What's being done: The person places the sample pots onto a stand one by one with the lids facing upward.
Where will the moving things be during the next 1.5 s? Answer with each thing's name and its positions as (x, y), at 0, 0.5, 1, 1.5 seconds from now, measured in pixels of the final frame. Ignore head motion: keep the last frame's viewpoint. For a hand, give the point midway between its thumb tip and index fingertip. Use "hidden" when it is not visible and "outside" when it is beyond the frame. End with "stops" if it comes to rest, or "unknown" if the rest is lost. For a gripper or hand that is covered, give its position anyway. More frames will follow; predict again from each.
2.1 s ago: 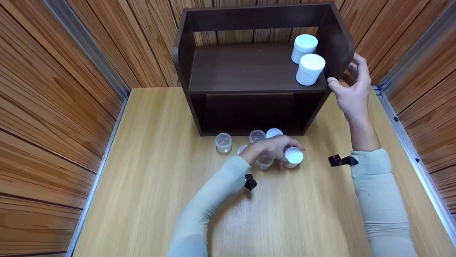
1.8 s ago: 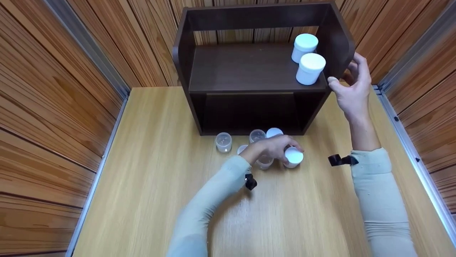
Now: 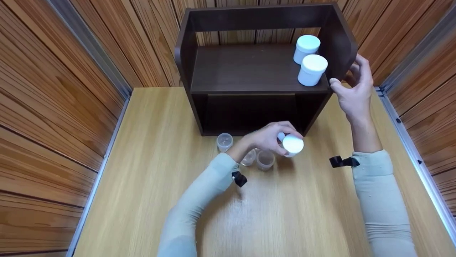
white lidded sample pot: (291, 146) (288, 141) (283, 133) (281, 115)
left hand: (299, 148) (294, 144) (291, 133) (288, 114)

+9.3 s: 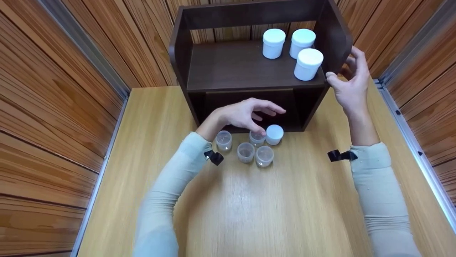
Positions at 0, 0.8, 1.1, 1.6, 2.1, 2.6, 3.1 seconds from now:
left hand: (278, 124) (281, 122) (282, 125) (282, 131) (282, 136) stops

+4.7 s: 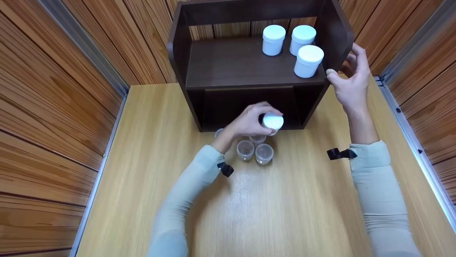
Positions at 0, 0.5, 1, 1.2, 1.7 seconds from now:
white lidded sample pot: (272, 124) (269, 126) (267, 118) (268, 114) (270, 94)
left hand: (281, 124) (278, 128) (277, 117) (277, 112) (280, 92)

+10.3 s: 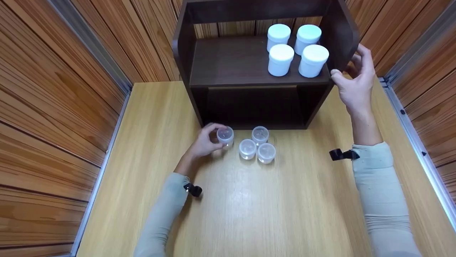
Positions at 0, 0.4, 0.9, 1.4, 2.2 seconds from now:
clear plastic sample pot: (225, 136) (228, 133) (231, 128) (232, 118) (241, 91)
left hand: (229, 137) (232, 134) (236, 128) (236, 119) (246, 90)

